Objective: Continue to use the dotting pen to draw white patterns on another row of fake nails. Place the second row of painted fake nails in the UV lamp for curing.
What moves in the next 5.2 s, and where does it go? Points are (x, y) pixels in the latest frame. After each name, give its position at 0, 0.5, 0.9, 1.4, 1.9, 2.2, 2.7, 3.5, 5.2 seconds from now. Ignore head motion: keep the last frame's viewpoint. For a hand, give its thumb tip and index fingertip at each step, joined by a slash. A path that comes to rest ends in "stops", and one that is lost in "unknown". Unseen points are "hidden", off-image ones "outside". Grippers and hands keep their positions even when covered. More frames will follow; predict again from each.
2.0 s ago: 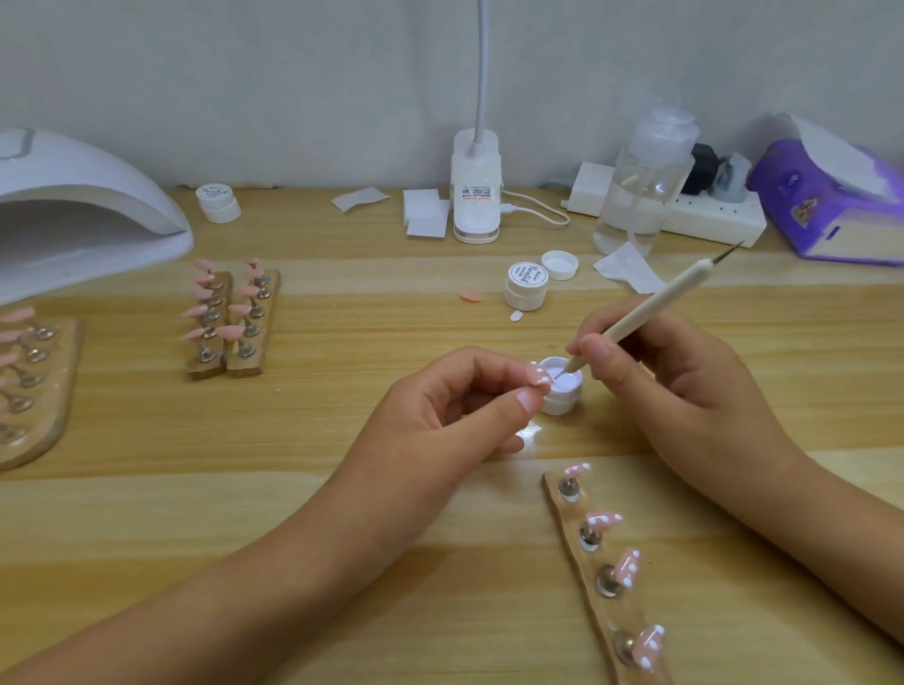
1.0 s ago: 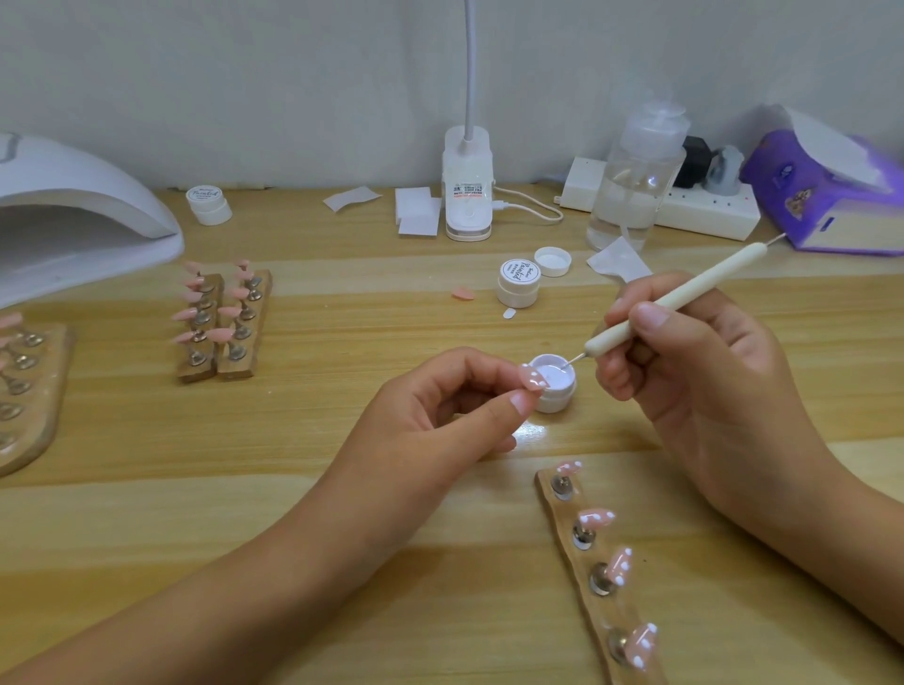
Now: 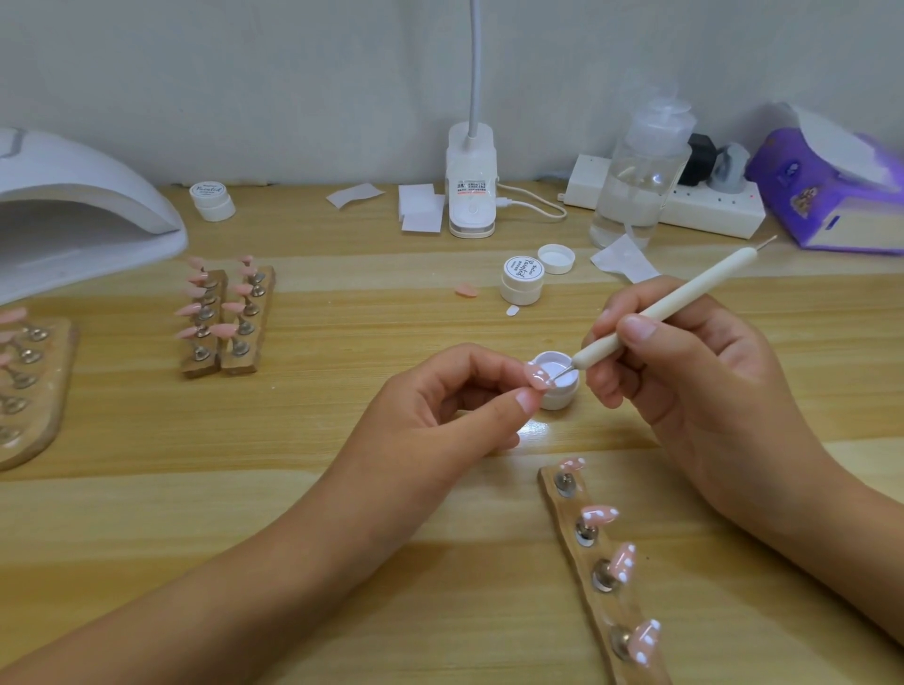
cream dotting pen: (665, 308) (673, 298) (661, 309) (658, 309) (674, 295) (668, 303) (661, 306) (659, 309) (589, 359)
wooden strip with dotted nails: (602, 576) (602, 576) (602, 576) (602, 576) (602, 576) (602, 576) (602, 576) (602, 576) (612, 619)
pink fake nail with white dots: (538, 377) (546, 382) (545, 383) (546, 384) (552, 387) (554, 388) (554, 390) (553, 388) outside
left hand: (540, 401)/(556, 393) (545, 405)/(560, 397) (542, 402)/(560, 397) (542, 403)/(557, 397) (544, 407)/(563, 400) (546, 410)/(563, 398) (549, 411)/(565, 401) (547, 412)/(557, 401) outside
right hand: (623, 323)/(604, 328) (630, 309)/(619, 317) (624, 324)/(605, 329) (624, 326)/(604, 331) (631, 305)/(621, 312) (624, 313)/(616, 323) (630, 316)/(609, 324) (622, 317)/(612, 322) outside/(656, 654)

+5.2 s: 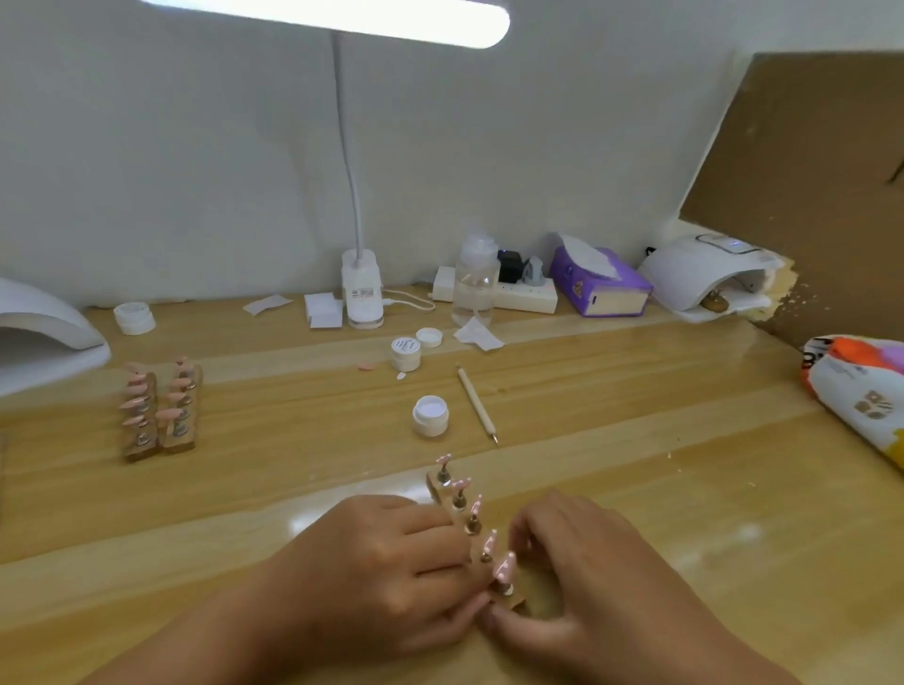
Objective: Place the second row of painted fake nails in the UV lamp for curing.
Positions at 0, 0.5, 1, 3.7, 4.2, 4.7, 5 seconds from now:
wooden strip with dotted nails: (473, 531) hidden hidden (725, 303) hidden hidden hidden

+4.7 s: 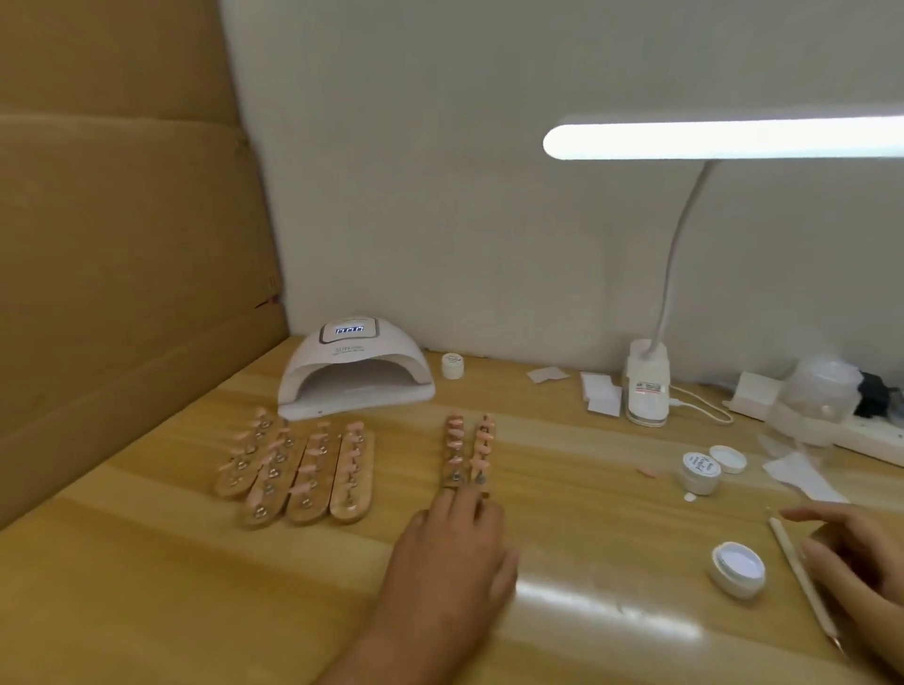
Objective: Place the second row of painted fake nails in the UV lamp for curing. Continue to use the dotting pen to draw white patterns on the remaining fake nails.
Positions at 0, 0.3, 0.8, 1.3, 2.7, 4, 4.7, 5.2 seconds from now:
cream dotting pen: (804, 578) (804, 578) (804, 578) (832, 578) (831, 506) (786, 518) outside (891, 553)
wooden strip with pink nails: (482, 455) (482, 455) (494, 463) (844, 678) stops
small pink fake nail: (487, 417) (487, 417) (487, 417) (487, 417) outside (689, 544) (719, 575) (742, 608)
left hand: (525, 539)/(513, 501) (521, 534)/(503, 498) (545, 530)/(520, 463) (570, 571)/(578, 600) outside/(826, 629) (732, 540)/(731, 530) (764, 571)/(760, 565) (773, 589)/(779, 586)
right hand: (837, 558)/(815, 521) (820, 542)/(794, 511) (767, 569)/(768, 532) (804, 539)/(786, 524) (800, 510)/(776, 496) (761, 525)/(761, 534) (859, 541)/(868, 540) (858, 558)/(835, 543)

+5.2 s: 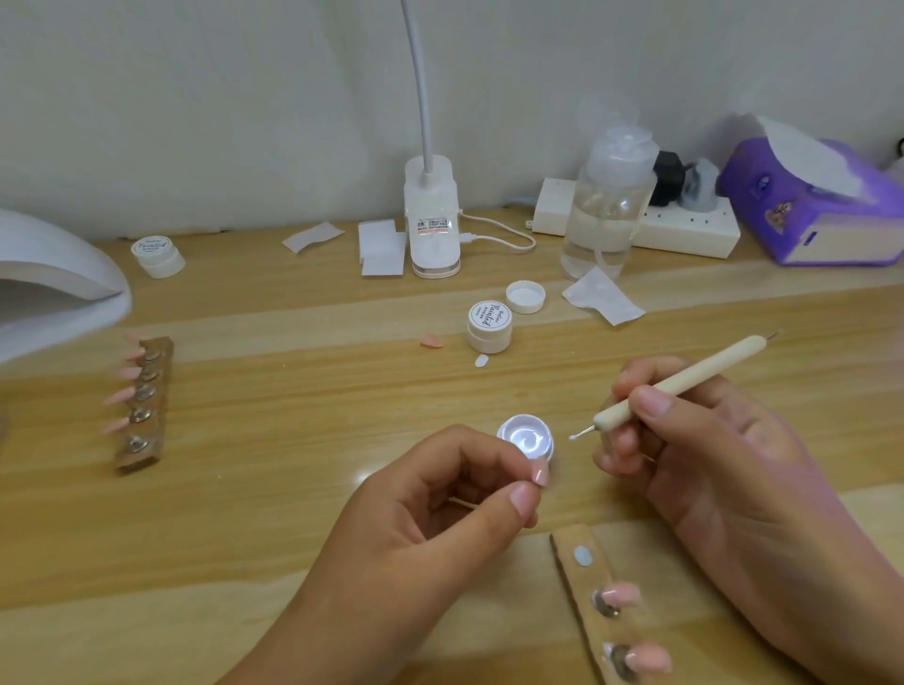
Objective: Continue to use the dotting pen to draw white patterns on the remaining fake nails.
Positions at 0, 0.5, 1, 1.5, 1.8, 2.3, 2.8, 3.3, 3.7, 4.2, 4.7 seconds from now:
cream dotting pen: (679, 383) (765, 472) (745, 465) (743, 469) (741, 470) (739, 472) (739, 470) (738, 471) (736, 471) (738, 469) (752, 430)
small pink fake nail: (540, 472) (546, 488) (576, 511) (576, 510) (577, 509) (576, 513) (576, 511) (574, 510) (576, 511) (574, 509) (561, 492)
left hand: (538, 506)/(550, 490) (557, 538)/(566, 512) (589, 564)/(589, 535) (586, 566)/(588, 536) (586, 570)/(587, 540) (586, 570)/(591, 544) (587, 562)/(591, 537) (587, 562)/(585, 534) (585, 559)/(587, 537) (589, 560)/(591, 538) (567, 542)/(576, 518)
right hand: (641, 432)/(618, 400) (641, 474)/(679, 468) (645, 441)/(684, 477) (623, 450)/(684, 481) (631, 447)/(683, 481) (627, 451)/(679, 485) (630, 449)/(680, 484) (630, 449)/(680, 484) (628, 450)/(676, 487) (634, 445)/(678, 485) (666, 410)/(635, 413)

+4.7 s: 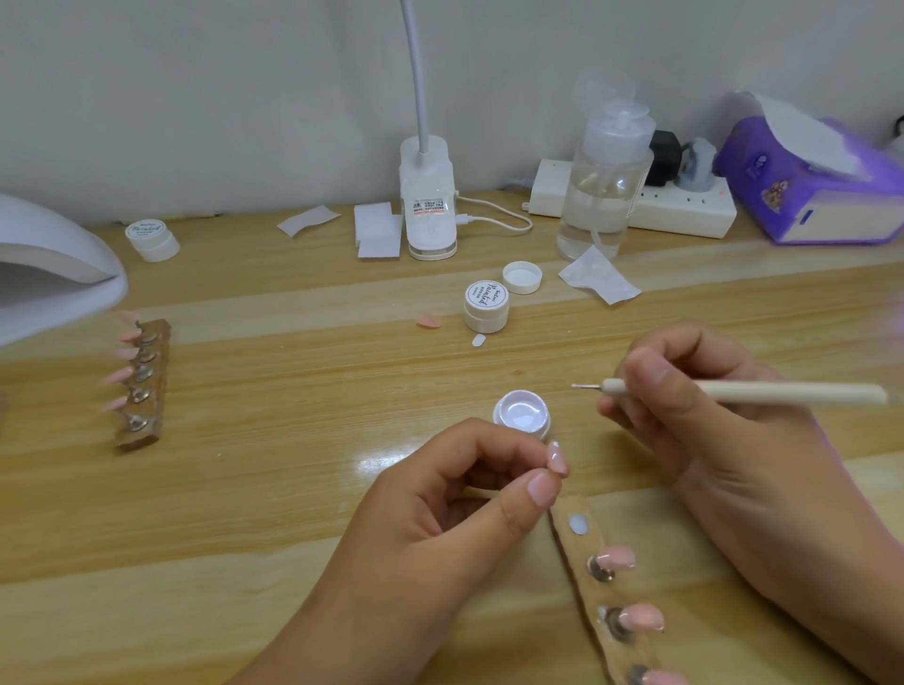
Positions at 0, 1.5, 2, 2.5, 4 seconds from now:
cream dotting pen: (743, 391) (677, 346) (666, 371) (667, 377) (668, 380)
right hand: (659, 372)/(630, 381) (613, 390)/(591, 358) (617, 436)/(610, 410) (630, 429)/(608, 420) (633, 433)/(611, 424)

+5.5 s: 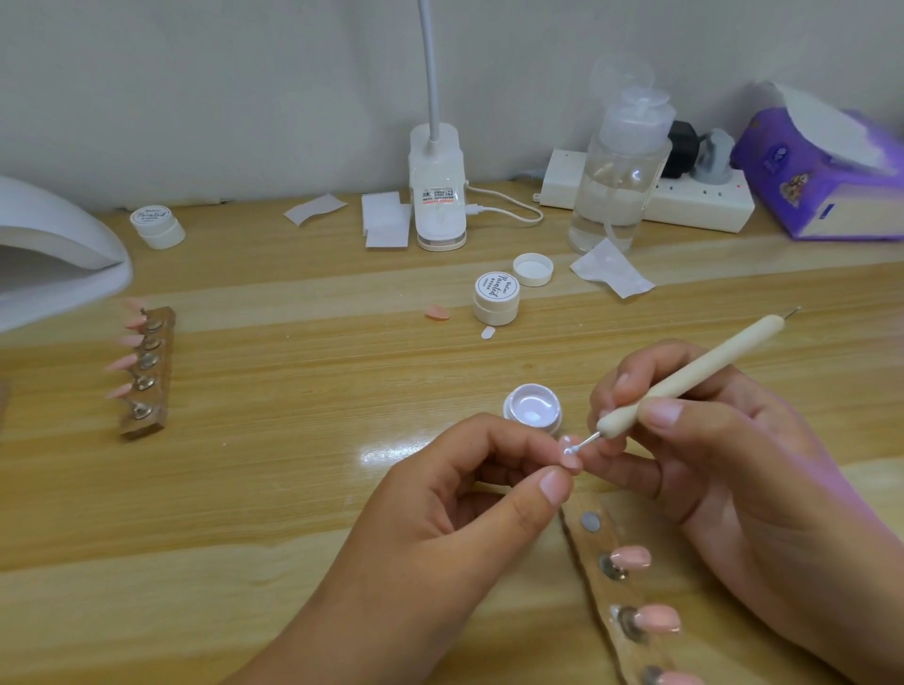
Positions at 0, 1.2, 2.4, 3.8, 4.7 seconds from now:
cream dotting pen: (691, 376) (667, 357) (733, 328) (696, 370) (693, 372)
right hand: (652, 428)/(628, 418) (578, 391)/(554, 375) (661, 382)/(642, 349) (659, 423)/(638, 411) (656, 425)/(635, 414)

